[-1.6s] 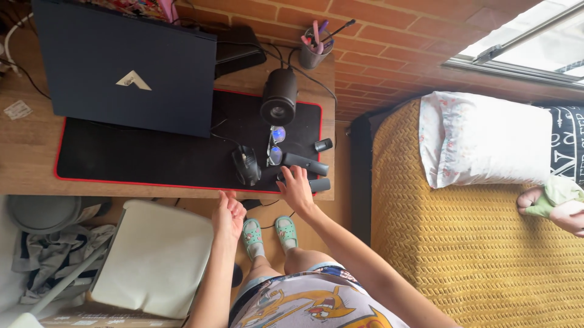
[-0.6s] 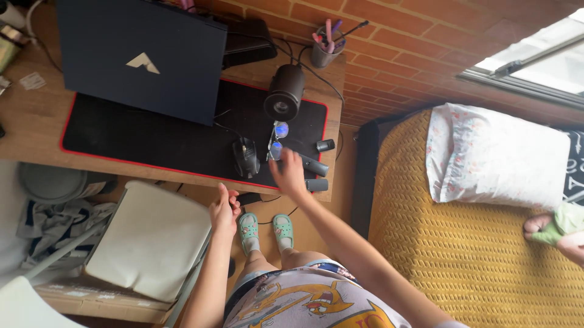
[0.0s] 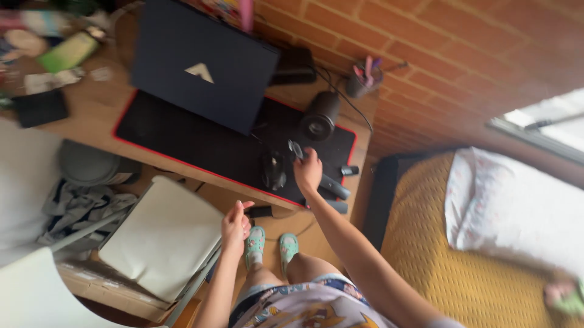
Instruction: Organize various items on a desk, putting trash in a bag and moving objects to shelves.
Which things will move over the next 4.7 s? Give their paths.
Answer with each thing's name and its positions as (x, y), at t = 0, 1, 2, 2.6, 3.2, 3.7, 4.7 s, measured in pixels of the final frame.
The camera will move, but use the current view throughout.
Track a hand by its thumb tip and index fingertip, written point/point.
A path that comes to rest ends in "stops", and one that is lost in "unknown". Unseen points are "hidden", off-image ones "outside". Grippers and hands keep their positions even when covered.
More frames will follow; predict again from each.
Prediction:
black-framed eyeglasses: (297, 152) outside outside outside outside outside hidden
left hand: (240, 202)/(251, 202) outside outside outside outside outside outside
right hand: (298, 160)/(308, 150) outside outside outside outside outside outside

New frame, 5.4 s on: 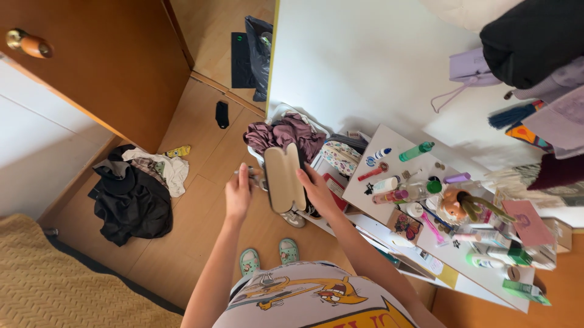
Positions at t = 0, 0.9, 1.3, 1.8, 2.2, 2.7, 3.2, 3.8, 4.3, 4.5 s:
black-framed eyeglasses: (255, 178) (277, 183) (281, 189) (302, 188) hidden hidden hidden hidden hidden hidden
black glasses case: (285, 179) (281, 183) (283, 189) (304, 187) (325, 187) (349, 184) stops
small black piece of trash: hidden hidden hidden hidden hidden (290, 194) (240, 140) (222, 71) (279, 63) (281, 68)
left hand: (242, 166)/(254, 184) (264, 162)/(262, 172) (262, 177)/(285, 181) (287, 178)/(304, 184) (310, 177)/(322, 195) (294, 180)/(303, 183) (235, 137)/(243, 131) (217, 59)/(222, 53) (221, 43)/(227, 47) (223, 45)/(230, 50)
right hand: (299, 171)/(296, 163) (291, 173)/(294, 161) (294, 174)/(296, 157) (314, 180)/(320, 163) (328, 186)/(336, 170) (341, 195)/(351, 177) (237, 141)/(243, 123) (222, 71)/(220, 71) (278, 64)/(278, 63) (282, 68)/(282, 69)

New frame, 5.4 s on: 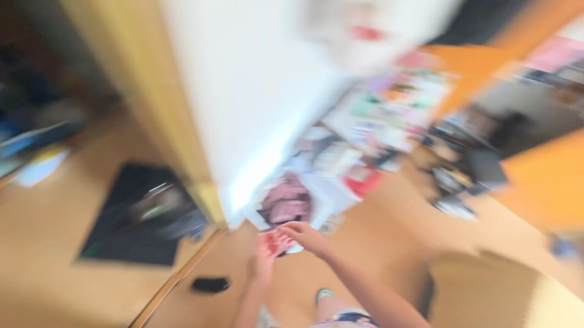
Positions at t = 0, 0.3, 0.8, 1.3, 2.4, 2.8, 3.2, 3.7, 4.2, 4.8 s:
left hand: (265, 233)/(278, 233) (379, 227)/(388, 230) (489, 238)/(496, 264) (573, 177)/(559, 190) outside outside outside outside outside outside
right hand: (287, 228)/(283, 229) (416, 255)/(405, 252) outside outside outside outside outside outside outside outside

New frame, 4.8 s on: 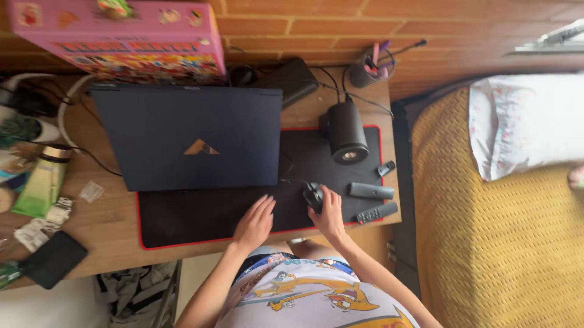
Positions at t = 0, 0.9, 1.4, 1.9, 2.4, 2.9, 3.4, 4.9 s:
black wired mouse: (314, 196) (350, 176) (349, 172) (304, 186) (313, 189) stops
black remote with rounded corners: (377, 213) (377, 213) (377, 213) (377, 213) (377, 213) (377, 213) (380, 203) (399, 228)
black remote battery cover: (386, 169) (386, 169) (386, 169) (386, 169) (386, 169) (381, 166) (435, 218) (411, 218)
left hand: (271, 217)/(273, 202) (309, 168)/(301, 149) (318, 198)/(314, 178) (309, 229)/(310, 234) (371, 207)/(372, 200) (365, 199)/(374, 183) (365, 213)/(377, 197) (391, 229)/(394, 215)
right hand: (311, 207)/(321, 186) (349, 188)/(354, 155) (347, 185)/(353, 151) (299, 201)/(311, 174) (403, 191)/(409, 177) (385, 176)/(381, 168) (434, 224)/(435, 213) (404, 235)/(409, 225)

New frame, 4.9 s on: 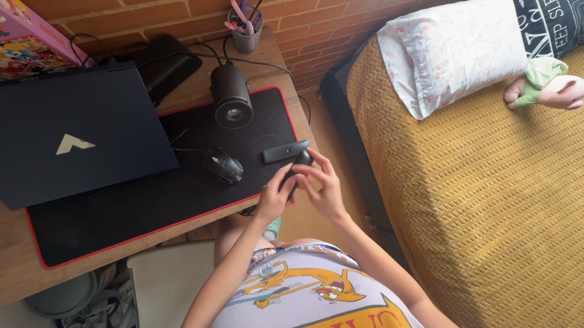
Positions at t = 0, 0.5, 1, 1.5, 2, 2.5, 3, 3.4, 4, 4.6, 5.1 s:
black remote with rounded corners: (296, 173) (268, 180) (239, 179) (236, 174) (232, 174) (186, 164) (243, 138) (393, 278) outside outside outside
slim black remote: (286, 151) (286, 151) (278, 153) (274, 156) (246, 168) (190, 164) (256, 144) (421, 289) outside outside outside
left hand: (293, 178)/(297, 164) (264, 176)/(250, 161) (208, 171)/(240, 158) (213, 165)/(238, 154) (229, 177)/(216, 160) (185, 151)/(205, 154) (251, 144)/(271, 159) (428, 269)/(422, 286) outside outside outside
right hand: (298, 178)/(297, 165) (278, 192)/(281, 180) (292, 157)/(285, 141) (280, 170)/(274, 158) (252, 170)/(244, 175) (217, 151)/(220, 159) (276, 165)/(281, 157) (399, 306)/(402, 295) outside outside outside

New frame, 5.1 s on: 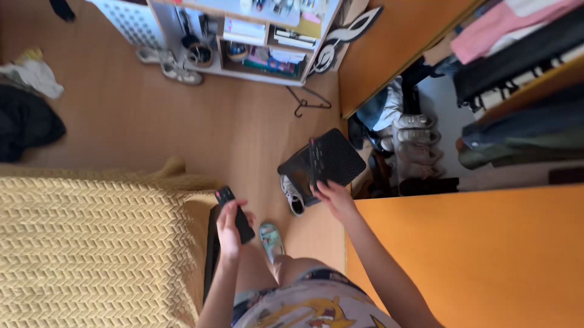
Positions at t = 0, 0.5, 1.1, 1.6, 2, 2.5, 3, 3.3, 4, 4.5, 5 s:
black remote with rounded corners: (235, 214) (197, 100) (207, 84) (199, 79) (143, 90) (213, 274) outside outside outside outside outside
slim black remote: (316, 165) (240, 79) (235, 34) (235, 34) hidden hidden hidden hidden hidden hidden hidden
left hand: (232, 208)/(244, 208) (196, 93)/(206, 93) (203, 79)/(213, 78) (197, 75)/(202, 71) (134, 93)/(132, 86) (229, 287)/(222, 299) outside outside outside outside outside
right hand: (319, 187)/(315, 185) (244, 94)/(242, 98) (236, 39)/(237, 39) (239, 36)/(236, 43) (163, 81)/(166, 88) (199, 257)/(204, 262) outside outside outside outside outside

